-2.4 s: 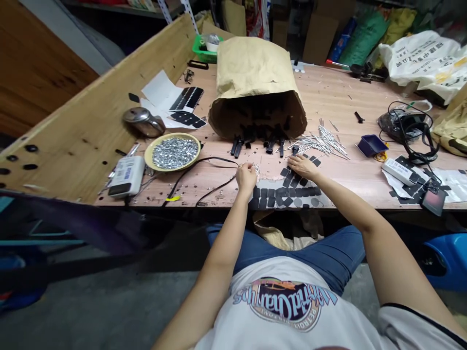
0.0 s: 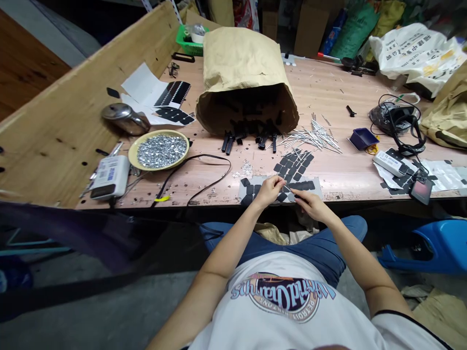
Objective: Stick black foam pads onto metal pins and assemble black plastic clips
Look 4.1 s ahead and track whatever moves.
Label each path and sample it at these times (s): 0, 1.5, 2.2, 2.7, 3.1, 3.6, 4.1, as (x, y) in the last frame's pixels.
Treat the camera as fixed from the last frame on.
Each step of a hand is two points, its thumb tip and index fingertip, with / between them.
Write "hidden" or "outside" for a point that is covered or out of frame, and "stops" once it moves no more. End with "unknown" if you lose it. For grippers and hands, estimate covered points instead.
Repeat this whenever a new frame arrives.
bunch of black plastic clips: (228, 143) (228, 143) (228, 143) (228, 143) (226, 144) (230, 120) (235, 139)
left hand: (286, 182)/(284, 188) (288, 181)/(288, 184) (287, 186)/(285, 190) (285, 182)/(285, 178) (239, 133)/(236, 129) (223, 131)/(219, 124) (234, 143)/(224, 137)
right hand: (293, 199)/(285, 192) (295, 200)/(290, 187) (288, 207)/(281, 195) (294, 153)/(292, 149) (299, 157)/(298, 153) (305, 165)/(304, 161) (315, 170)/(314, 168)

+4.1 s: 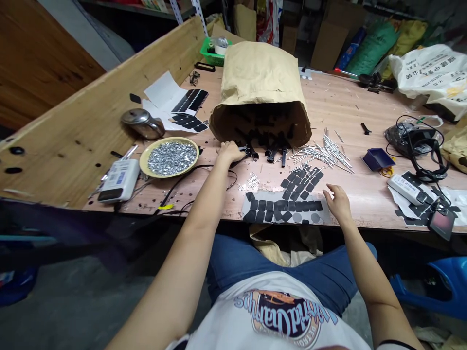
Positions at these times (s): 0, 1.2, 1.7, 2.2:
bunch of black plastic clips: (244, 150) (245, 136) (250, 137) (288, 198)
left hand: (243, 154)/(234, 146) (239, 142)/(243, 128) (251, 145)/(249, 139) (294, 201)/(289, 198)
right hand: (324, 189)/(323, 186) (330, 197)/(329, 195) (318, 192)/(316, 189) (278, 207)/(282, 181)

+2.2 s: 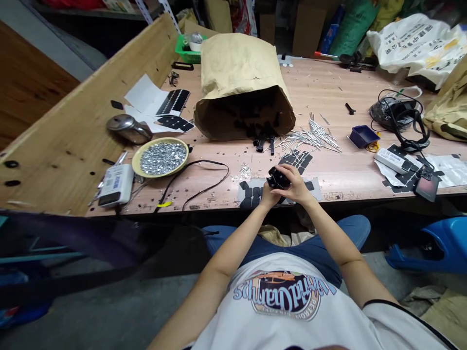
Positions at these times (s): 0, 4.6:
bunch of black plastic clips: (278, 179) (283, 192)
right hand: (271, 191)/(272, 166) (306, 169)/(306, 165)

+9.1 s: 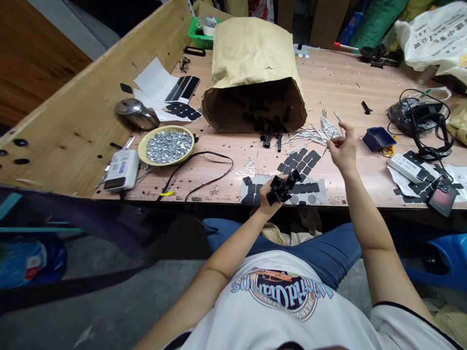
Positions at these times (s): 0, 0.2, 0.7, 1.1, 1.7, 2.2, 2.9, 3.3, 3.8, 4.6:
bunch of black plastic clips: hidden (292, 188) (290, 189) (290, 188) (302, 160) (309, 145) (303, 144) stops
thin metal pin: (325, 150) (317, 176) (290, 209) (286, 203) hidden hidden hidden hidden hidden hidden
black plastic clip with metal pin: hidden hidden hidden hidden hidden hidden (308, 159) (311, 166) (298, 185) (288, 188)
right hand: (328, 145)/(332, 131) (328, 171)/(332, 153) (297, 223)/(288, 227) (289, 212)/(278, 212) (309, 179)/(307, 162) (315, 151)/(314, 142) (312, 162)/(306, 165) (314, 168)/(309, 167) (298, 187)/(295, 190) (290, 190)/(288, 194)

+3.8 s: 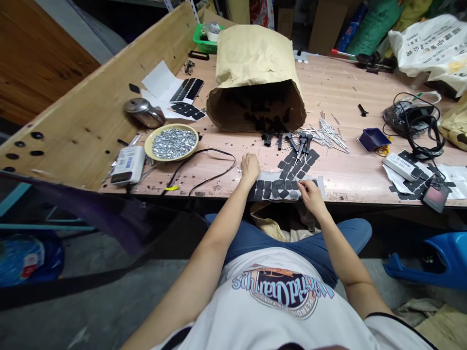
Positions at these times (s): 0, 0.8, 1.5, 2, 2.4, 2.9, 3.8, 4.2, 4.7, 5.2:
black plastic clip with metal pin: (298, 182) (288, 184) (290, 193) (314, 188) (289, 197) (282, 207) hidden hidden hidden hidden
black plastic clip with metal pin: hidden hidden hidden hidden hidden hidden (291, 161) (281, 167) (282, 173) (283, 176)
left hand: (256, 163)/(259, 160) (284, 179)/(278, 180) (291, 184)/(288, 187) (275, 171)/(277, 173) (274, 171)/(277, 174) (270, 173)/(274, 176) (248, 148)/(248, 147) (273, 159)/(269, 163) (279, 168)/(274, 170) (281, 170)/(278, 172)
right hand: (298, 183)/(295, 187) (289, 186)/(287, 191) (296, 198)/(290, 191) (305, 196)/(299, 191) (300, 198)/(295, 194) (288, 211)/(282, 206) (298, 162)/(286, 161) (284, 171)/(281, 170) (284, 176)/(282, 180) (283, 177)/(283, 182)

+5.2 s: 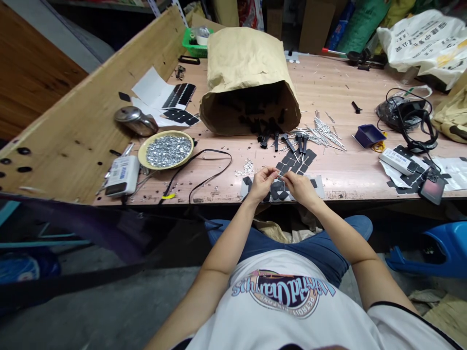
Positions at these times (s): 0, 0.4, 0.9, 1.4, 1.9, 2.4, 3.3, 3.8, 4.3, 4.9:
black plastic clip with metal pin: (281, 177) (281, 176) (281, 177) (286, 183) (309, 189) (288, 196) (281, 217) hidden hidden hidden
black plastic clip with metal pin: (289, 144) (289, 144) (289, 144) (289, 144) (289, 144) (289, 144) (289, 144) (289, 144) (288, 145) (275, 170)
left hand: (279, 171)/(277, 173) (279, 171)/(279, 174) (279, 172)/(279, 175) (283, 176)/(282, 181) (279, 173)/(280, 172) (272, 168)/(275, 170) (223, 160)/(227, 158) (225, 146)/(226, 146) (246, 158)/(245, 160) (267, 165)/(260, 164)
right hand: (282, 178)/(282, 182) (281, 178)/(282, 182) (281, 178)/(284, 184) (288, 188)/(283, 185) (305, 196)/(299, 193) (294, 198)/(289, 195) (286, 220)/(281, 219) (275, 219)/(269, 217) (290, 153)/(290, 159) (277, 173)/(278, 176)

